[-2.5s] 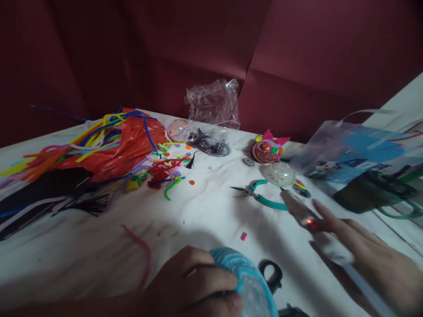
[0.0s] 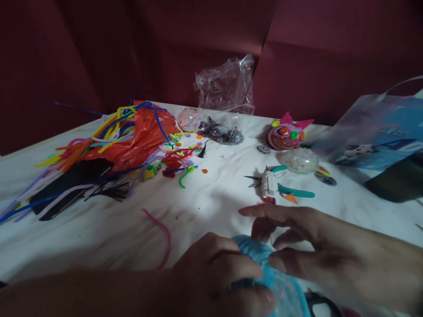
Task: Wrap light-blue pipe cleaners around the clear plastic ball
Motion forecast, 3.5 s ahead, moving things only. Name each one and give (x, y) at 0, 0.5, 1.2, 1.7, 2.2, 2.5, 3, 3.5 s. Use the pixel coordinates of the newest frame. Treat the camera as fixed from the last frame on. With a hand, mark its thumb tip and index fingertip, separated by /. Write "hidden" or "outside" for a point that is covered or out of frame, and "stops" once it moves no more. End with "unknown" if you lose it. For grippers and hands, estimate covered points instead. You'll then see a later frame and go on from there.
clear plastic ball wrapped in light-blue pipe cleaners: (266, 282) (266, 282) (265, 273) (265, 279) (266, 283) (267, 284) (268, 288) (270, 290)
left hand: outside/(268, 302) outside/(269, 302) outside/(270, 311) outside/(270, 310) outside/(266, 316) outside/(275, 315) outside/(275, 305) outside
right hand: (274, 261)/(246, 218) (267, 270)/(249, 221) (275, 256)/(247, 220) (278, 256)/(244, 214) (267, 255)/(241, 216) (270, 256)/(246, 217) (266, 253)/(242, 219) (271, 254)/(246, 222)

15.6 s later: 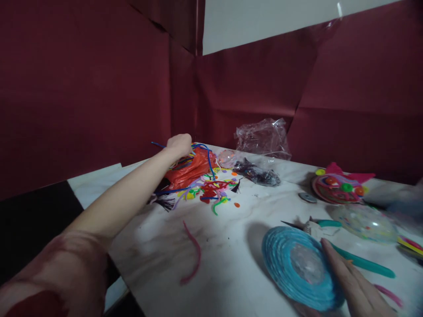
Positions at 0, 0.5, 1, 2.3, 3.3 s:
clear plastic ball wrapped in light-blue pipe cleaners: hidden (307, 267) (350, 316) (333, 303) (321, 283)
light-blue pipe cleaner: hidden (314, 75) hidden outside outside
left hand: (192, 149)/(189, 145) (200, 134)/(190, 144) (384, 286)/(368, 285) (321, 240)/(333, 249) outside/(345, 258)

